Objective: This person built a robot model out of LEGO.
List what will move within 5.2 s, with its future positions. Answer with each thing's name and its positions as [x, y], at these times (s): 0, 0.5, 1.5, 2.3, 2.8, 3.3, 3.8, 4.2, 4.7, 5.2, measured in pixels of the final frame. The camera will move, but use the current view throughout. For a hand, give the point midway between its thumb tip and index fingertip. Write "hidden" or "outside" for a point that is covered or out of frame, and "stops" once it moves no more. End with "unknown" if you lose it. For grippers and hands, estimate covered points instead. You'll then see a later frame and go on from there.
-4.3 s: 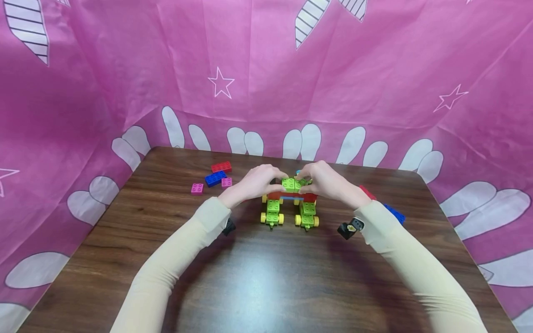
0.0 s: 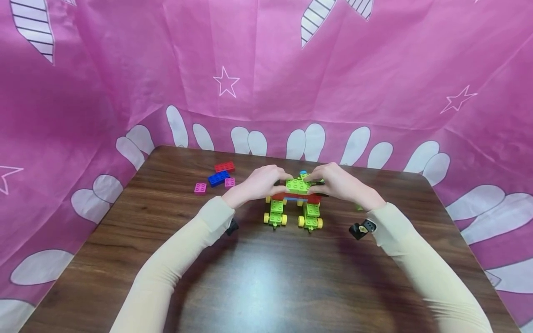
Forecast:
left hand: [297, 187] [298, 187] [300, 186] [297, 185] [296, 185] [284, 178] [278, 174] [264, 175] [255, 181] [241, 187]

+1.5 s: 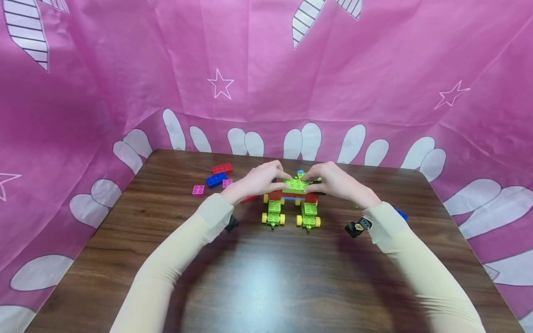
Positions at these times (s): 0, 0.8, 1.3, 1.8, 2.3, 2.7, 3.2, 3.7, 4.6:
left hand: [296, 185] [293, 185] [292, 184] [280, 177] [274, 174] [260, 175] [251, 182] [237, 188] [216, 178]

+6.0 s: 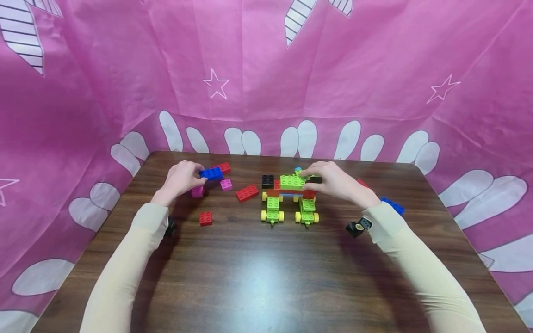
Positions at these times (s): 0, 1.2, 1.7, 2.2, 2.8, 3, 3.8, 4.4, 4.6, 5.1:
blue rectangular brick: [211, 174] [261, 167] [284, 173] [292, 178] stops
left hand: [208, 175] [259, 167] [281, 174] [290, 178] stops

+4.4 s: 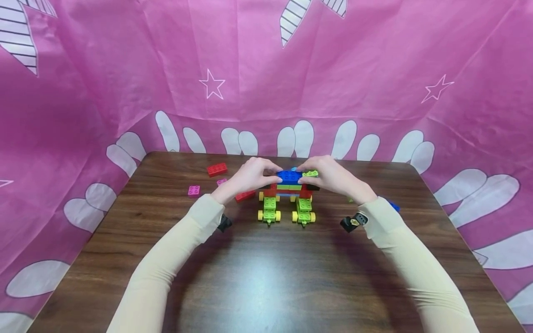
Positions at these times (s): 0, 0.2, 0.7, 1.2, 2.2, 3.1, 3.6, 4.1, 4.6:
left hand: [288, 177] [288, 177] [288, 177] [288, 176] [288, 176] [285, 176] [281, 177] [273, 177] [271, 179]
right hand: [302, 178] [303, 178] [304, 179] [304, 179] [304, 179] [305, 178] [306, 179] [308, 179] [311, 185]

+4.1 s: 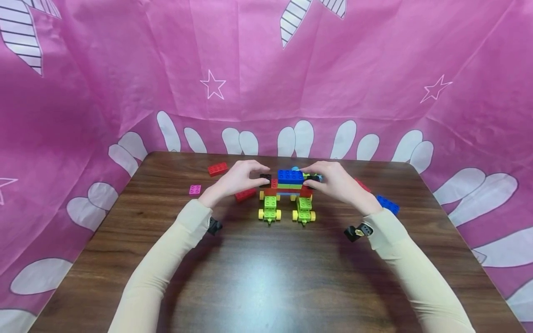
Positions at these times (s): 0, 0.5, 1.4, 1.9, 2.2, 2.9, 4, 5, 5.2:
right hand: [308, 179] [311, 184] [301, 216] [291, 218] [289, 214] [296, 204] [293, 200] stops

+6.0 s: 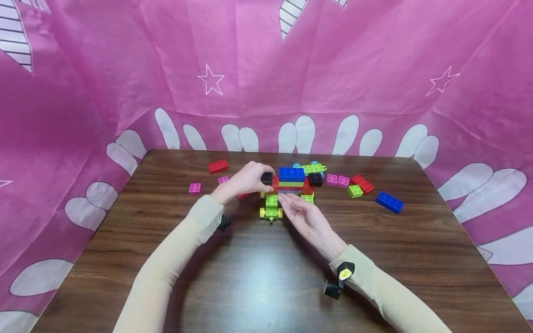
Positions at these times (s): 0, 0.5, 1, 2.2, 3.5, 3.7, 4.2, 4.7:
blue rectangular brick: [389, 203] [389, 203] [389, 203] [388, 203] [384, 199] [383, 193] [372, 182] [355, 172]
left hand: [280, 183] [277, 183] [270, 180] stops
right hand: [296, 195] [305, 195] [354, 174] [393, 193] [392, 198] [390, 194] [377, 183] [360, 173]

